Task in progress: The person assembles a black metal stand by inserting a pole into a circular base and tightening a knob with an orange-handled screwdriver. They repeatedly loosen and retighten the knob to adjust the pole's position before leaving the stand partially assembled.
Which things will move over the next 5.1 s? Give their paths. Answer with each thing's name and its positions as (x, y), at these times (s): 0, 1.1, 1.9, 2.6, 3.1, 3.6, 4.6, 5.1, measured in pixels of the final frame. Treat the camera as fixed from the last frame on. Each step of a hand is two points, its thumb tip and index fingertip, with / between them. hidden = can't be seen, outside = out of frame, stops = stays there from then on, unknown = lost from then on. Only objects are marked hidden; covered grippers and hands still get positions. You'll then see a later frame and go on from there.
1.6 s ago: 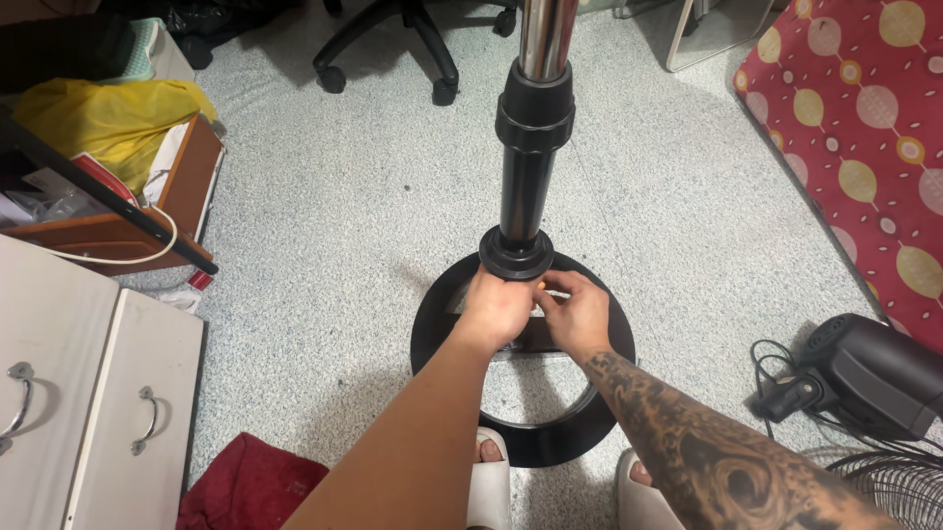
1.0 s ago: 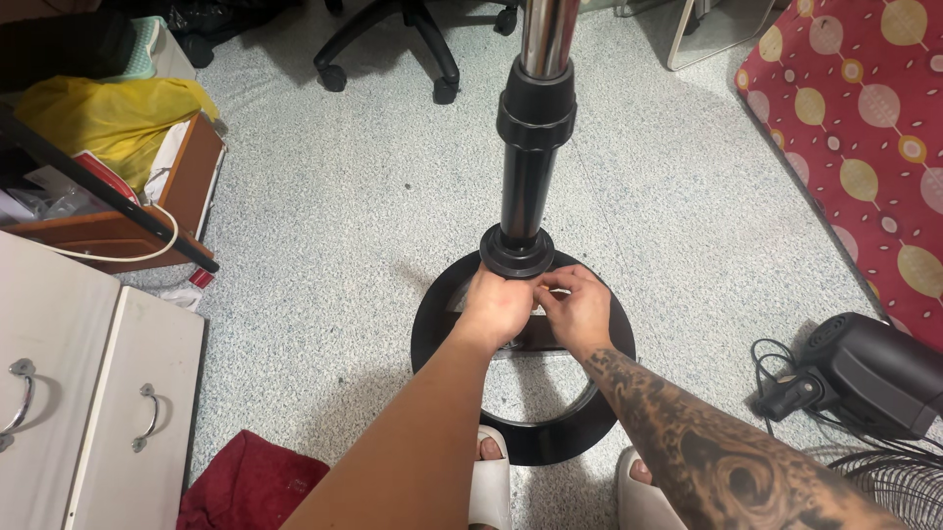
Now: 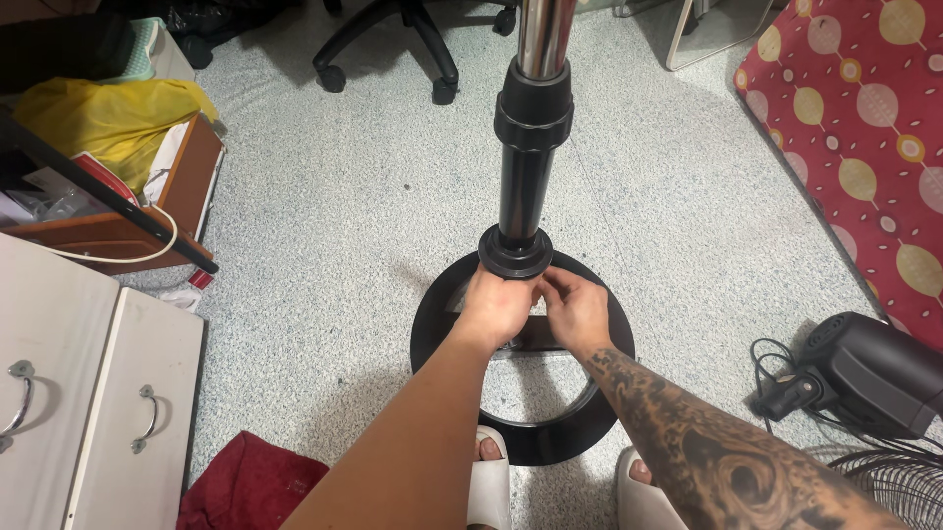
black and chrome stand pole: (526, 165) (536, 170) (545, 182) (544, 182) (543, 183) (545, 183) (433, 171) (399, 167)
orange-handled screwdriver: hidden (545, 316) (533, 317) (542, 311) (539, 314) (534, 319) (675, 360) (662, 353)
left hand: (540, 265)/(533, 273) (543, 274)/(528, 256) (487, 254)/(507, 257) (482, 248)/(504, 261) (481, 246)/(507, 264) (475, 251)/(504, 266) (439, 294)/(481, 307) (456, 286)/(490, 300)
right hand: (542, 284)/(540, 272) (525, 332)/(536, 327) (528, 327)/(530, 320) (524, 327)/(536, 324) (525, 329)/(531, 324) (532, 326)/(532, 318) (657, 374)/(658, 371) (641, 352)/(642, 362)

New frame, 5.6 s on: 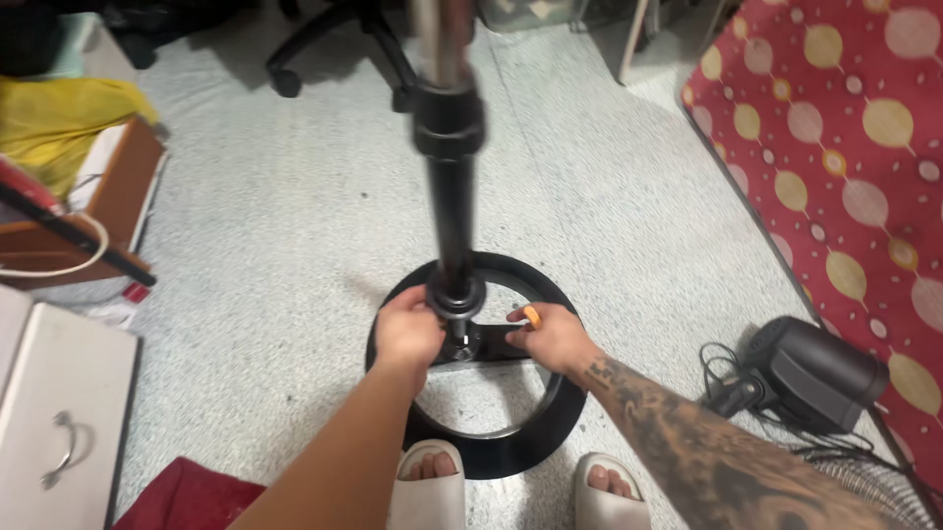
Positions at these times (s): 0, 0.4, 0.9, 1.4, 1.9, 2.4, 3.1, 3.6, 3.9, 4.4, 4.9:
black and chrome stand pole: (451, 177) (485, 173) (473, 170) (430, 177) (434, 162) (446, 175) (444, 182) stops
orange-handled screwdriver: (533, 317) (559, 300) (537, 269) (533, 252) (488, 300) (462, 307) stops
left hand: (439, 309)/(444, 293) (462, 324)/(436, 269) (484, 275)/(454, 238) (475, 265)/(457, 241) (459, 277)/(425, 243) (455, 293)/(409, 255) stops
right hand: (512, 339)/(514, 324) (513, 323)/(519, 288) (492, 294)/(507, 246) (516, 252)/(503, 265) (487, 282)/(489, 274) (463, 303)/(462, 291) (467, 301)/(471, 298) (464, 312)/(465, 295) (458, 312)/(463, 294) (461, 306)/(468, 294) (458, 319)/(459, 316)

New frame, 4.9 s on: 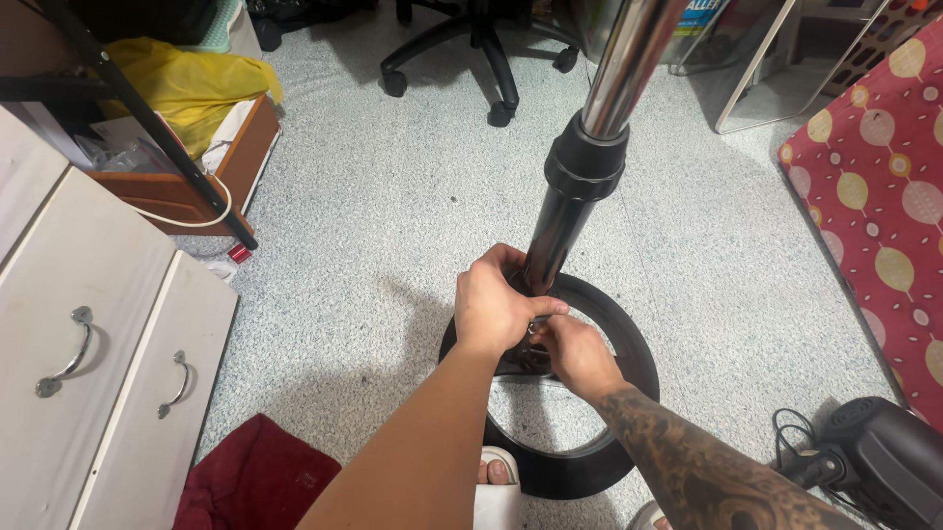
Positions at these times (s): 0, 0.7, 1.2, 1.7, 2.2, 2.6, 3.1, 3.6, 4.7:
black and chrome stand pole: (570, 206) (566, 207) (567, 212) (556, 214) (514, 228) (511, 194) (478, 187) (484, 186) (528, 209)
left hand: (565, 309)/(524, 269) (564, 308)/(522, 269) (565, 306)/(526, 269) (492, 272)/(504, 270) (505, 278)/(527, 278) (497, 242)/(526, 257) (479, 243)/(505, 258) (471, 249)/(506, 265) (501, 265)/(508, 262)
right hand: (542, 335)/(542, 331) (539, 335)/(545, 319) (540, 332)/(542, 325) (555, 315)/(557, 309) (546, 319)/(548, 310) stops

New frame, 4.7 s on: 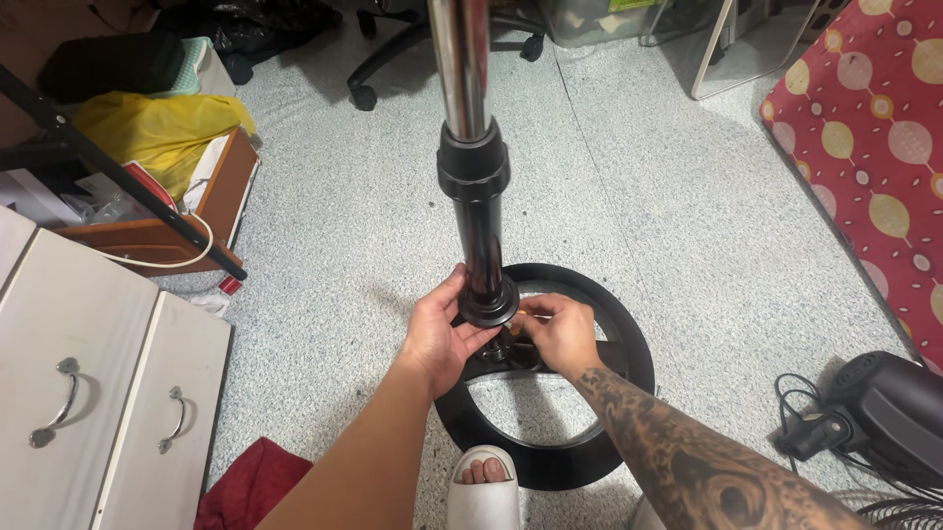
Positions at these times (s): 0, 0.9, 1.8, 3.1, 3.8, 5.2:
black and chrome stand pole: (477, 211) (459, 196) (459, 191) (460, 189) (464, 191) (478, 192)

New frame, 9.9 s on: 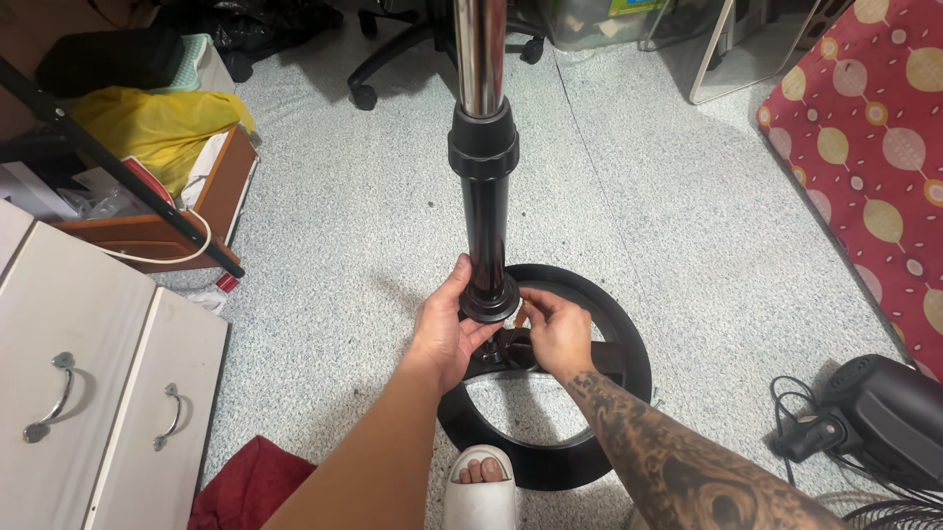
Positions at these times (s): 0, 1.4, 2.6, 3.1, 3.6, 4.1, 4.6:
black and chrome stand pole: (485, 191) (448, 191) (436, 183) (445, 187) (439, 188) (438, 190) (539, 144)
orange-handled screwdriver: (520, 315) (532, 310) hidden hidden hidden hidden (658, 342)
left hand: (459, 256)/(489, 274) (489, 271)/(481, 265) (480, 262)/(479, 261) (484, 267)/(482, 264) (482, 267)/(480, 263) (487, 267)/(486, 264) (582, 258)/(566, 248)
right hand: (527, 306)/(521, 290) (523, 314)/(526, 299) (517, 349)/(517, 335) (515, 343)/(511, 337) (511, 350)/(522, 346) (524, 324)/(522, 320) (645, 332)/(642, 329)

